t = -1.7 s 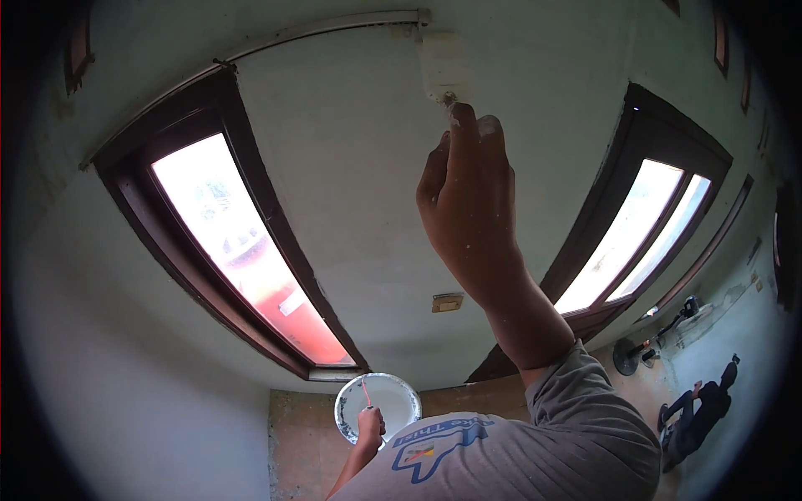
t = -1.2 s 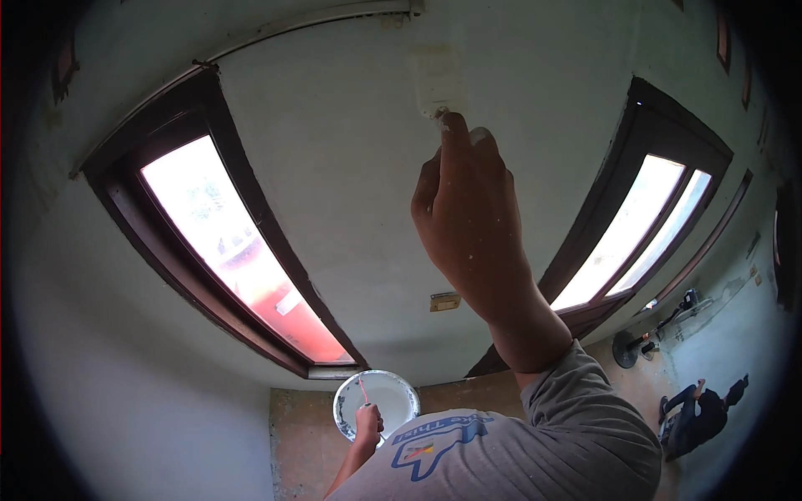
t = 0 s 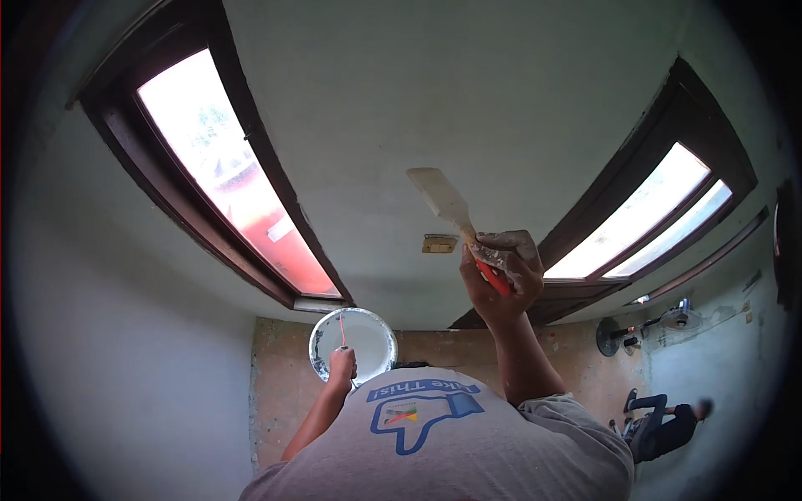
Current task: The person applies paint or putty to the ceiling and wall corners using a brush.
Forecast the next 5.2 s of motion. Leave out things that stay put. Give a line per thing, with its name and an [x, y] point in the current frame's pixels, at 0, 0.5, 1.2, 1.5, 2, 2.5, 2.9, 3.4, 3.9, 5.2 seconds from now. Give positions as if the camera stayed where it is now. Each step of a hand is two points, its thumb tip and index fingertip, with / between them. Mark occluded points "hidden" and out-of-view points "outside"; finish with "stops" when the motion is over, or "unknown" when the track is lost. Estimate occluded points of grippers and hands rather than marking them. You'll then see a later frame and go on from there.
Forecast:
paintbrush with red-tipped handle: [461, 225] [456, 198] [454, 165] [444, 176] [382, 309] [379, 355] [377, 336] [424, 243] [463, 139] [461, 194]
white paint bucket: [353, 348] [350, 350] [351, 348] [352, 349] [344, 345] [340, 342] [337, 343] [343, 337] [344, 345] [347, 339]
left hand: [352, 354]/[349, 356] [350, 355]/[344, 356] [351, 353]/[346, 354] [352, 352]/[348, 354] [359, 360]/[356, 362] [365, 364]/[360, 360] [354, 348]/[355, 352] [341, 334]/[341, 343] [342, 346]/[339, 350] [343, 342]/[337, 346]
right hand: [472, 246]/[480, 237] [456, 225]/[471, 236] [442, 190]/[455, 216] [442, 194]/[449, 213] [389, 310]/[395, 307] [376, 351]/[369, 348] [386, 338]/[388, 333] [441, 237]/[452, 239] [465, 163]/[492, 194] [457, 217]/[472, 239]

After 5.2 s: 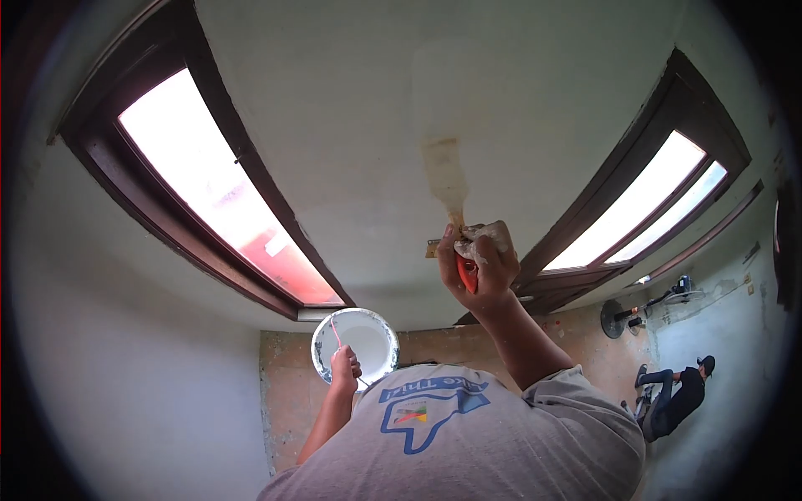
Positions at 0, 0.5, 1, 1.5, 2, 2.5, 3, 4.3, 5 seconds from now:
paintbrush with red-tipped handle: [454, 207] [463, 177] [466, 121] [511, 85] [531, 15] outside outside [494, 201] [523, 110]
right hand: [452, 229]/[467, 250] [457, 207]/[486, 241] [464, 147]/[491, 185] [508, 109]/[536, 149] [540, 53]/[573, 100] [511, 23]/[544, 43] [522, 9]/outside [494, 237]/[549, 246] [520, 136]/[536, 168]

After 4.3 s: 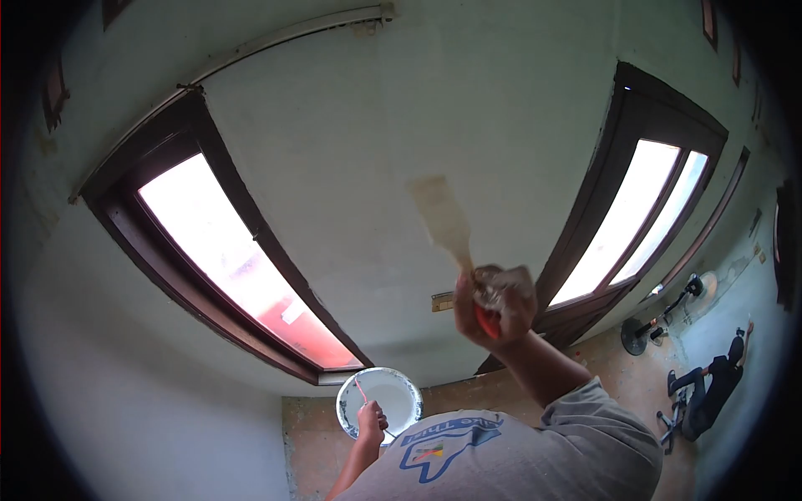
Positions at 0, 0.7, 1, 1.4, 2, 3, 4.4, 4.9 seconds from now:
paintbrush with red-tipped handle: [460, 250] [474, 175] [459, 304] [527, 225] [491, 251] [574, 206] [455, 333] [399, 402]
white paint bucket: [378, 405] [383, 406] [386, 404] [390, 411] [394, 411] [393, 411] [384, 407] [372, 408]
left hand: [377, 406]/[371, 410] [378, 404]/[372, 408] [380, 405]/[374, 410] [387, 410]/[381, 413] [388, 412]/[382, 417] [390, 414]/[385, 418] [389, 412]/[388, 415] [393, 423]/[389, 421]
right hand: [468, 278]/[502, 276] [476, 196]/[490, 218] [459, 324]/[469, 333] [528, 249]/[556, 256] [494, 271]/[507, 287] [576, 221]/[592, 227] [463, 339]/[475, 340] [403, 404]/[405, 398]

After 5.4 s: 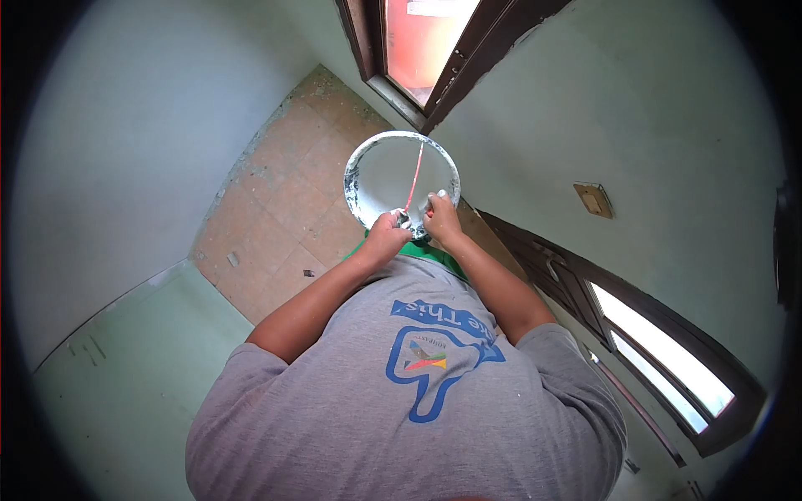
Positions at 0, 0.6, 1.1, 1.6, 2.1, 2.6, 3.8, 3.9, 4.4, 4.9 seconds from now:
paintbrush with red-tipped handle: [424, 214] [597, 271] hidden hidden hidden hidden hidden [698, 387] hidden hidden
white paint bucket: [401, 185] [408, 194] [402, 204] [398, 202] [397, 203] [402, 205] [403, 205] [402, 207] stops
left hand: [407, 234]/[407, 230] [411, 217]/[405, 216] [407, 217]/[398, 214] [409, 223]/[398, 220] [409, 225]/[397, 225] [410, 220]/[397, 219] [408, 221]/[396, 220] [407, 221]/[397, 220] stops
right hand: [429, 212]/[431, 207] [602, 288]/[609, 303] unknown

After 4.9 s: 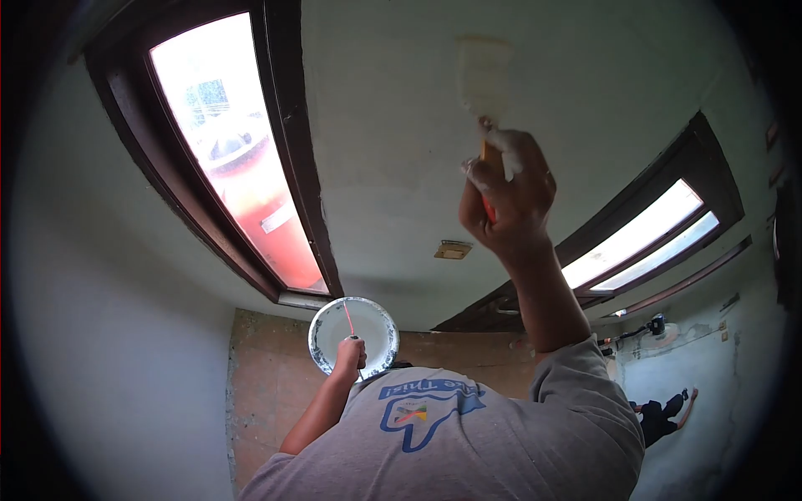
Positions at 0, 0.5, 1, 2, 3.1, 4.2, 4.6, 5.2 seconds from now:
paintbrush with red-tipped handle: [486, 121] [440, 236] [373, 320] [389, 323] [437, 199] [434, 216] [480, 150] [474, 172]
right hand: [480, 164]/[474, 164] [436, 271]/[433, 266] [385, 316]/[372, 312] [395, 316]/[395, 314] [449, 200]/[448, 192] [448, 217]/[446, 208] [487, 166]/[492, 152] [483, 182]/[487, 172]

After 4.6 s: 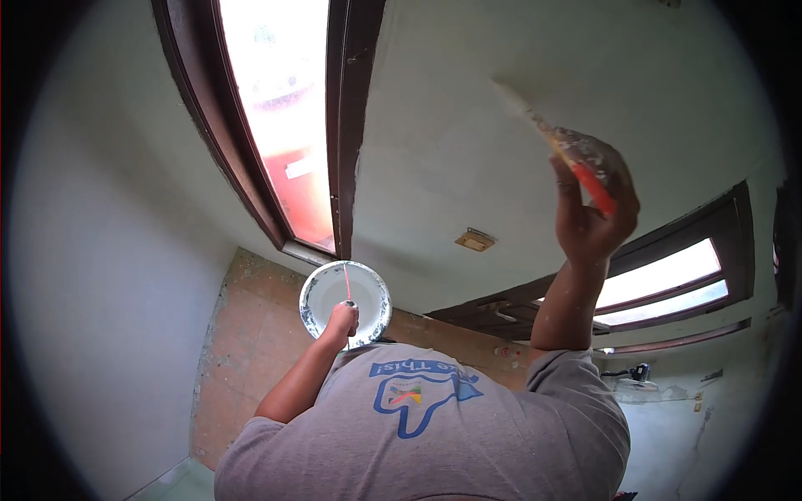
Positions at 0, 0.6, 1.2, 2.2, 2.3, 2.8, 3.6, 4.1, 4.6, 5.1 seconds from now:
paintbrush with red-tipped handle: [554, 140] [535, 163] [490, 127] [409, 138] [399, 156] [377, 199] [411, 158] [407, 161] [397, 198] [456, 162]
right hand: [556, 160]/[567, 147] [542, 177]/[550, 167] [497, 142]/[502, 130] [404, 177]/[401, 178] [392, 201]/[387, 199] [380, 218]/[379, 216] [415, 153]/[425, 167] [409, 155]/[420, 164] [395, 226]/[397, 223] [455, 173]/[466, 169]

